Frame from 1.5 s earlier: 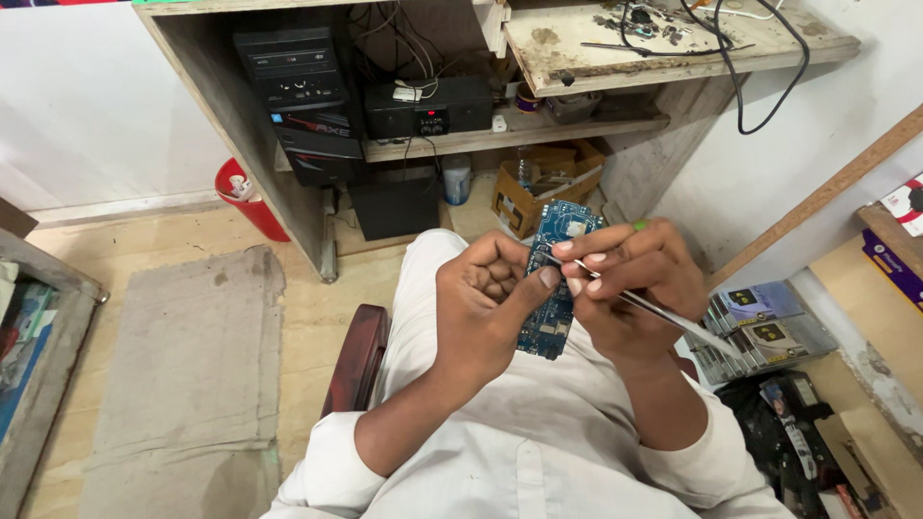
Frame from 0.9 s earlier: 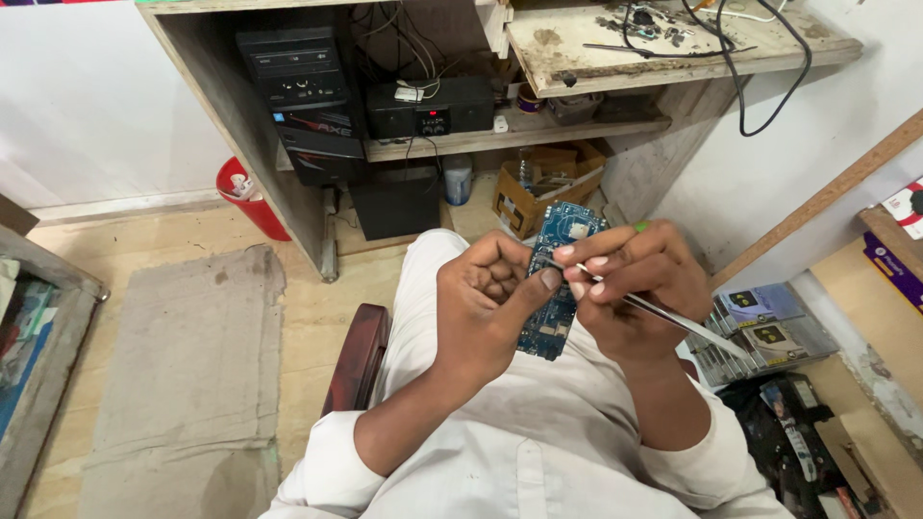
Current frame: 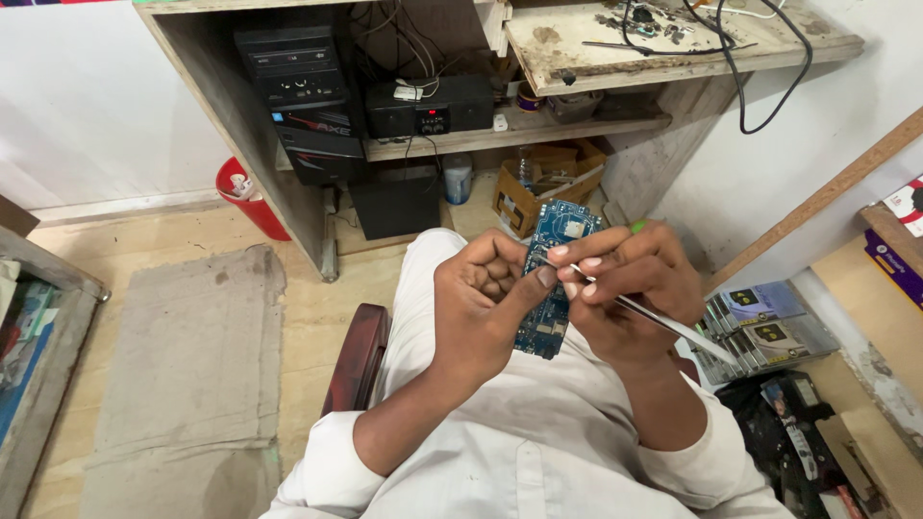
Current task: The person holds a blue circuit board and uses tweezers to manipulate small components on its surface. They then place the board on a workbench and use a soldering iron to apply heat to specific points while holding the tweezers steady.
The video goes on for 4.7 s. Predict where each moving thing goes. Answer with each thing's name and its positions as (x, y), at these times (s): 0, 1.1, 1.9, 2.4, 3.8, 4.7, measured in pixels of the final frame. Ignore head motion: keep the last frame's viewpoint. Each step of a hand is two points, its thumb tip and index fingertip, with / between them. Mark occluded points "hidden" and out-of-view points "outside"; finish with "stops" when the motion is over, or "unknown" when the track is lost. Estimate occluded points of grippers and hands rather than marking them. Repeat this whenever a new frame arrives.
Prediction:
blue circuit board: (555, 280) (547, 283) (547, 288) (517, 266) (541, 263) (547, 236)
metal tweezers: (653, 314) (653, 286) (651, 307) (605, 264) (662, 272) (637, 288)
left hand: (548, 271)/(537, 272) (533, 265)/(555, 266) (552, 270)/(561, 275) (515, 250)/(521, 251) (542, 255)/(539, 231) (543, 240)/(530, 209)
right hand: (571, 273)/(596, 286) (621, 273)/(624, 251) (608, 286)/(626, 244) (570, 287)/(587, 206) (603, 255)/(617, 252) (585, 255)/(602, 254)

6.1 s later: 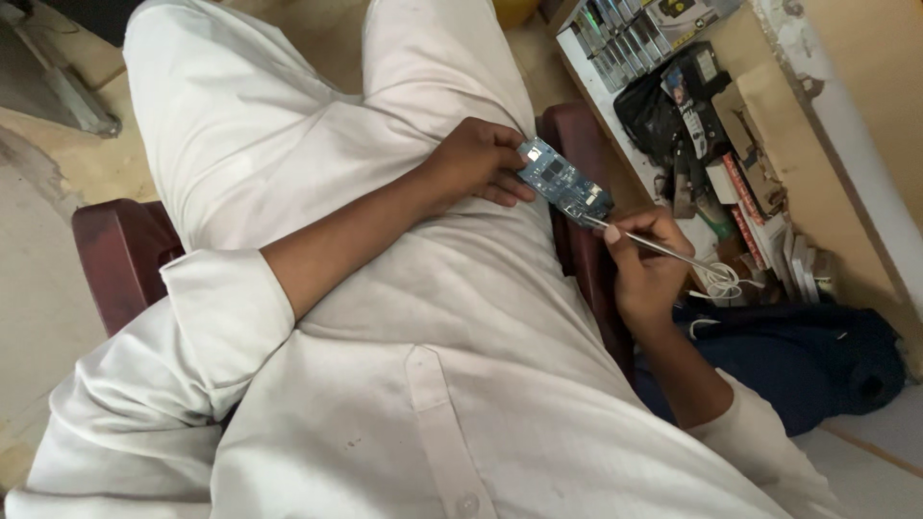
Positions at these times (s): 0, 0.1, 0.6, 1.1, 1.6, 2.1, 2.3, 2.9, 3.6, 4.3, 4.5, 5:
blue circuit board: (564, 183) (564, 184) (580, 168) (614, 159) (613, 151) (607, 168) (607, 162) (611, 160) stops
metal tweezers: (652, 245) (647, 248) (652, 229) (664, 218) stops
left hand: (522, 157)/(533, 157) (519, 159)/(531, 164) (545, 161)/(550, 161) (575, 160)/(566, 169) (580, 147)/(565, 157) (579, 174)/(568, 178) (579, 169)/(567, 175) (583, 166)/(570, 173) stops
right hand: (610, 223)/(616, 229) (607, 229)/(614, 234) (609, 206)/(619, 210) (612, 189)/(625, 192) (618, 191)/(633, 195) (612, 192)/(628, 199) (613, 189)/(628, 199) (615, 184)/(633, 192) (617, 183)/(636, 195) stops

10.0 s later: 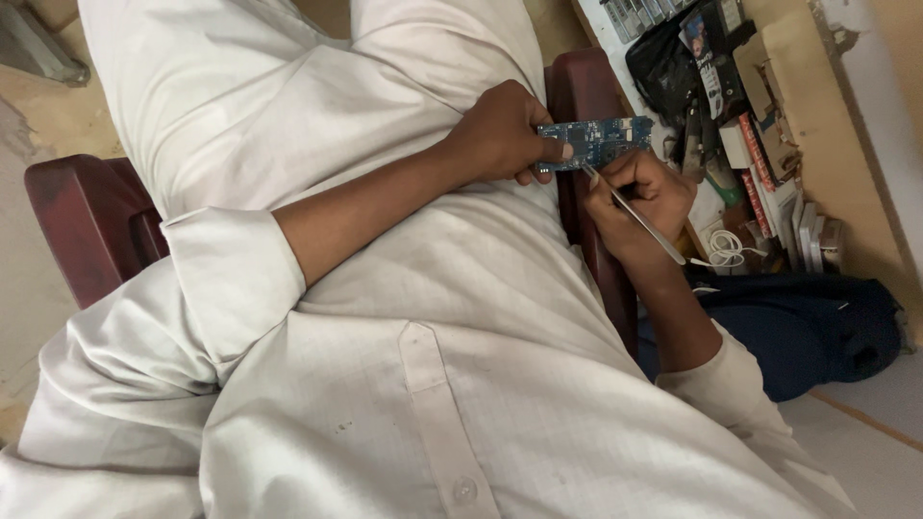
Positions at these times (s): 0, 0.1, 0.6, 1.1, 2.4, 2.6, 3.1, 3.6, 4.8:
blue circuit board: (594, 143) (594, 143) (594, 143) (595, 141) (593, 139) (588, 63) (570, 87) hidden hidden
metal tweezers: (636, 215) (636, 215) (636, 214) (637, 212) (658, 230) (648, 229) (773, 280) hidden outside
left hand: (564, 150)/(549, 152) (565, 150)/(549, 152) (567, 148)/(552, 150) (567, 149)/(552, 153) (571, 148)/(558, 154) (553, 97)/(544, 105) (476, 226)/(442, 212) unknown
right hand: (590, 171)/(612, 189) (591, 171)/(613, 189) (594, 171)/(612, 186) (591, 171)/(611, 187) (620, 186)/(636, 193) (618, 185)/(632, 185) (703, 244)/(744, 190) unknown

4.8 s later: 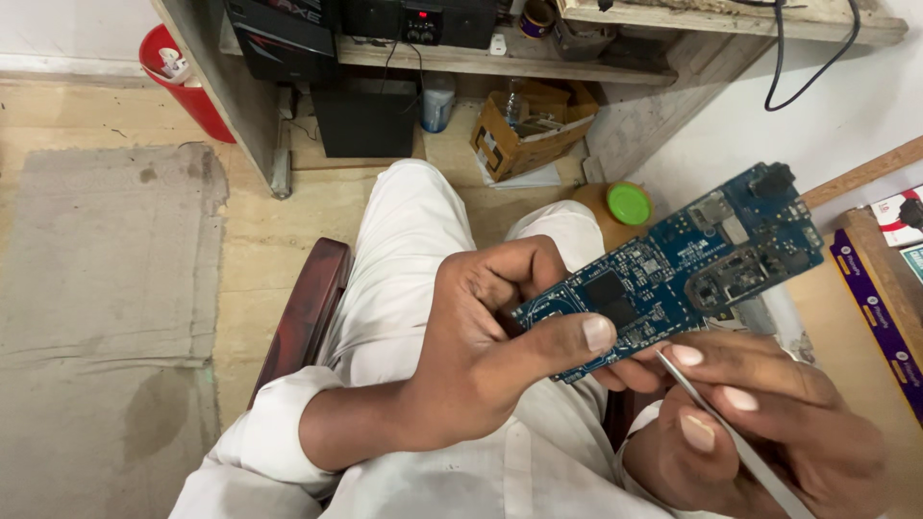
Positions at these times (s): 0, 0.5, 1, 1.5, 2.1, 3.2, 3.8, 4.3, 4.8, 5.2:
blue circuit board: (669, 274) (664, 277) (661, 276) (665, 280) (663, 281) (634, 255) (616, 244) (601, 246) (592, 311) (543, 295)
metal tweezers: (738, 440) (732, 442) (730, 446) (731, 446) (724, 443) (724, 442) (726, 451) (741, 449) (710, 463) (665, 405)
left hand: (595, 318)/(544, 333) (590, 330)/(535, 339) (587, 331)/(528, 344) (590, 332)/(539, 344) (592, 336)/(541, 349) (574, 308)/(552, 319) (562, 298)/(536, 312) (552, 297)/(521, 303) (560, 349)/(557, 316) (506, 317)/(516, 292)
right hand: (691, 414)/(725, 387) (707, 400)/(754, 394) (688, 394)/(718, 394) (689, 392)/(723, 392) (679, 387)/(701, 386) (687, 370)/(714, 378) (679, 367)/(702, 367) (695, 405)/(710, 367) (717, 453)/(687, 386) (664, 383)/(642, 344)

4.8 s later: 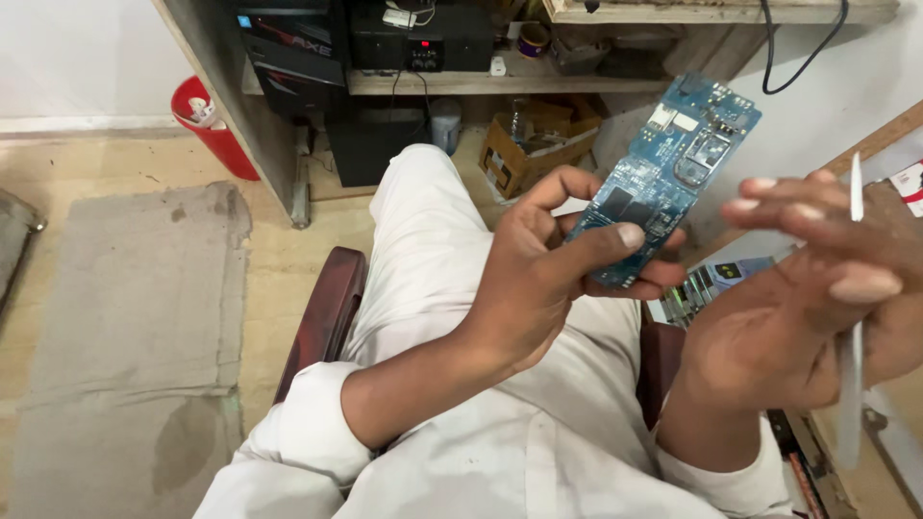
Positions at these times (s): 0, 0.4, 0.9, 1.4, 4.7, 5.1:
blue circuit board: (663, 182) (599, 199) (514, 109) (545, 26) outside outside
metal tweezers: (854, 310) (764, 293) (724, 123) (705, 45) outside outside
left hand: (630, 229)/(620, 206) (556, 237)/(562, 216) (511, 112)/(516, 105) (528, 26)/(532, 24) outside outside
right hand: (866, 286)/(802, 233) (762, 258)/(723, 232) unknown

